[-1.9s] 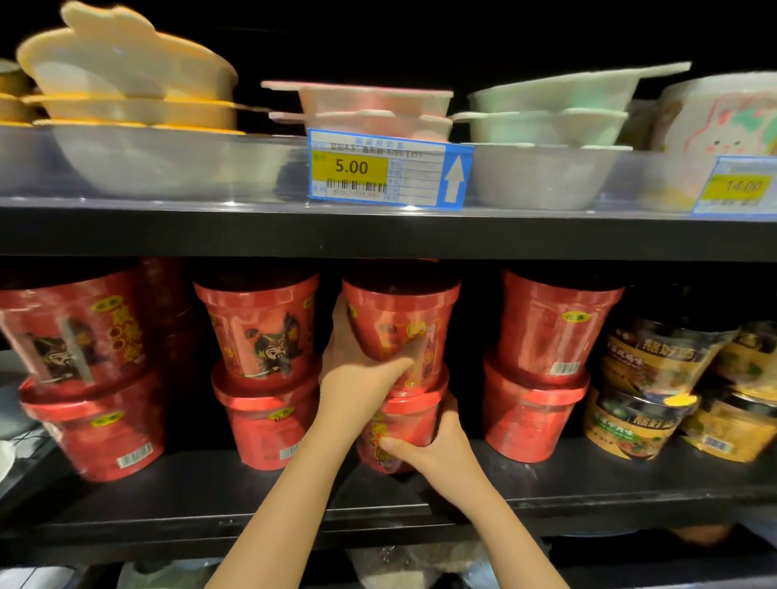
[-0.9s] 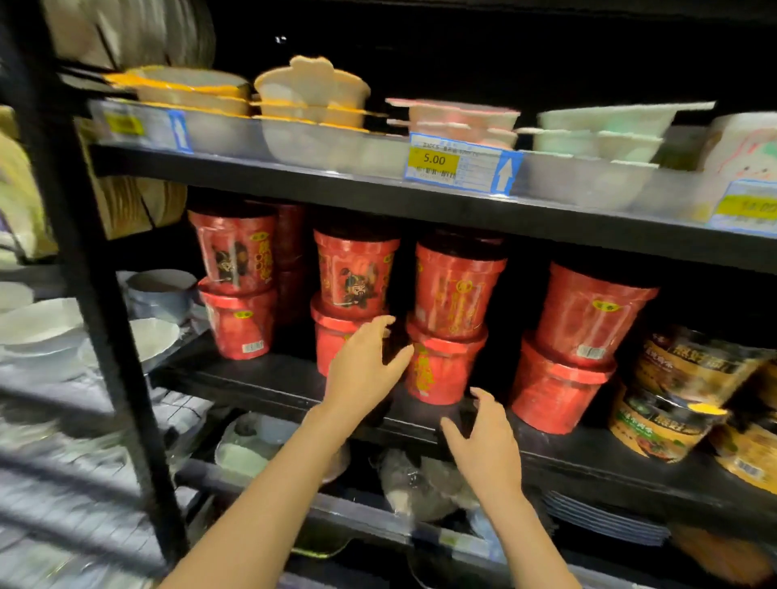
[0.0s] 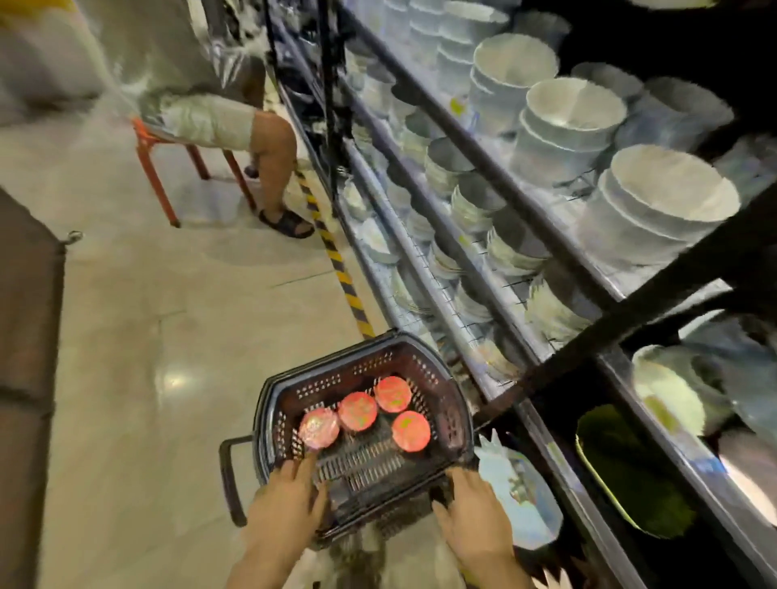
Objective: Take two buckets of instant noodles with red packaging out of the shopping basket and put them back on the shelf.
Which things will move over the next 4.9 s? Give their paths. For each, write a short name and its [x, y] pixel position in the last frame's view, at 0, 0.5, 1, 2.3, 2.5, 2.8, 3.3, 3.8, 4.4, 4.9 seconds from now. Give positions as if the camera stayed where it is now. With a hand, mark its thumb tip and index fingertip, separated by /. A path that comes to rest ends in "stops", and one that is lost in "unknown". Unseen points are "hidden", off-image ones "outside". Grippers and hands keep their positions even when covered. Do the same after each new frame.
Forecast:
red instant noodle bucket: [357, 412] [357, 412] [357, 412] [361, 428] [361, 432] [361, 435] [357, 415] [380, 323] [553, 359] hidden
red instant noodle bucket: [410, 431] [410, 431] [410, 431] [398, 435] [399, 435] [400, 436] [409, 422] [462, 363] [719, 556] hidden
left hand: [331, 474]/[317, 443] [344, 436]/[338, 422] [356, 448]/[344, 442] [366, 439]/[349, 420] [368, 447]/[344, 422] [373, 444]/[344, 425] [367, 415]/[343, 405] [396, 312]/[364, 315] [557, 373]/[550, 336] unknown
right hand: [430, 493]/[438, 463] [403, 438]/[417, 426] [393, 459]/[402, 457] [394, 447]/[417, 441] [382, 440]/[415, 430] [386, 439]/[415, 430] [394, 418]/[422, 416] [447, 362]/[470, 352] [727, 565]/[745, 527] unknown

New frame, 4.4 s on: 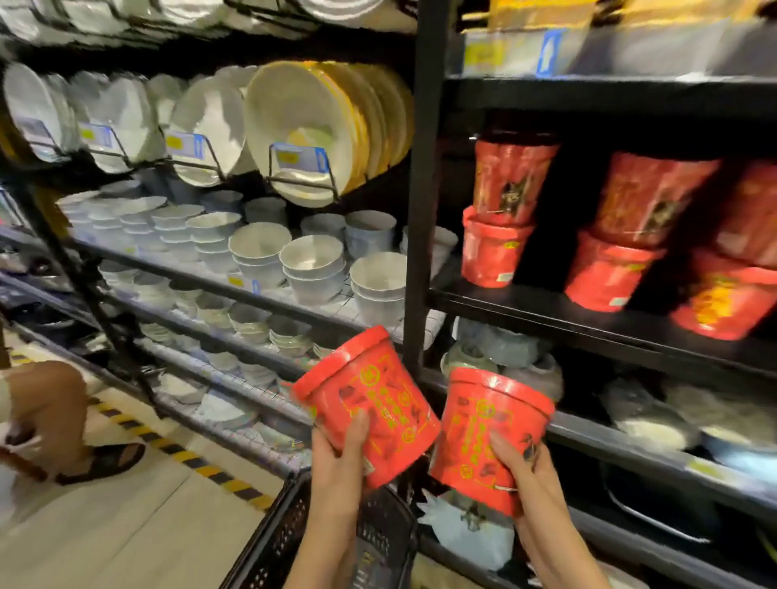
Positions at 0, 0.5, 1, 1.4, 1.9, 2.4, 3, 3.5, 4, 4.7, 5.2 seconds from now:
red instant noodle bucket: [368, 408] outside outside outside outside outside outside outside outside outside hidden
red instant noodle bucket: [490, 440] outside outside outside outside outside outside outside outside outside hidden
left hand: [364, 415]/[359, 398] outside/[753, 438] outside outside outside outside outside outside outside [764, 478]/[738, 428] outside
right hand: [488, 440]/[498, 418] outside outside outside outside outside outside outside outside outside outside/[566, 553]

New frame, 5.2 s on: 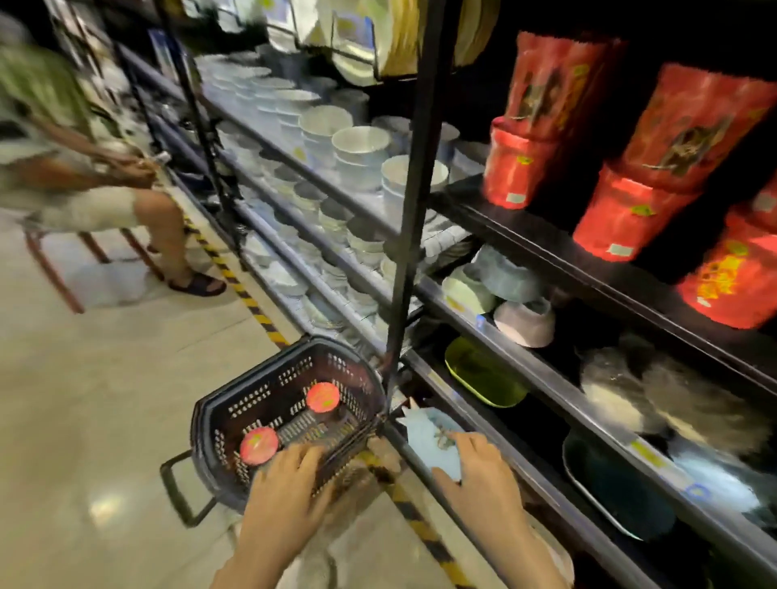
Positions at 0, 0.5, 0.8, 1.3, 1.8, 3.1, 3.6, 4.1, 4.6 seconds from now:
red instant noodle bucket: [259, 446] [259, 446] [259, 446] [259, 446] [260, 443] [278, 429] [273, 433] [252, 380] [215, 276]
red instant noodle bucket: [323, 398] [323, 398] [323, 398] [323, 398] [322, 395] [298, 402] [308, 411] [292, 356] [289, 264]
left hand: [332, 486]/[323, 457] [238, 440]/[227, 415] [244, 418]/[237, 411] [270, 452]/[262, 453] [275, 454]/[250, 457] [290, 444]/[270, 429] [288, 438]/[258, 438] [260, 373]/[243, 395] [216, 270]/[209, 294]
right hand: [430, 460]/[442, 427] [314, 399]/[323, 382] [314, 390]/[320, 380] [323, 415]/[331, 411] [325, 423]/[341, 404] [306, 423]/[311, 405] [305, 424]/[324, 407] [291, 360]/[313, 365] [303, 270]/[308, 274]

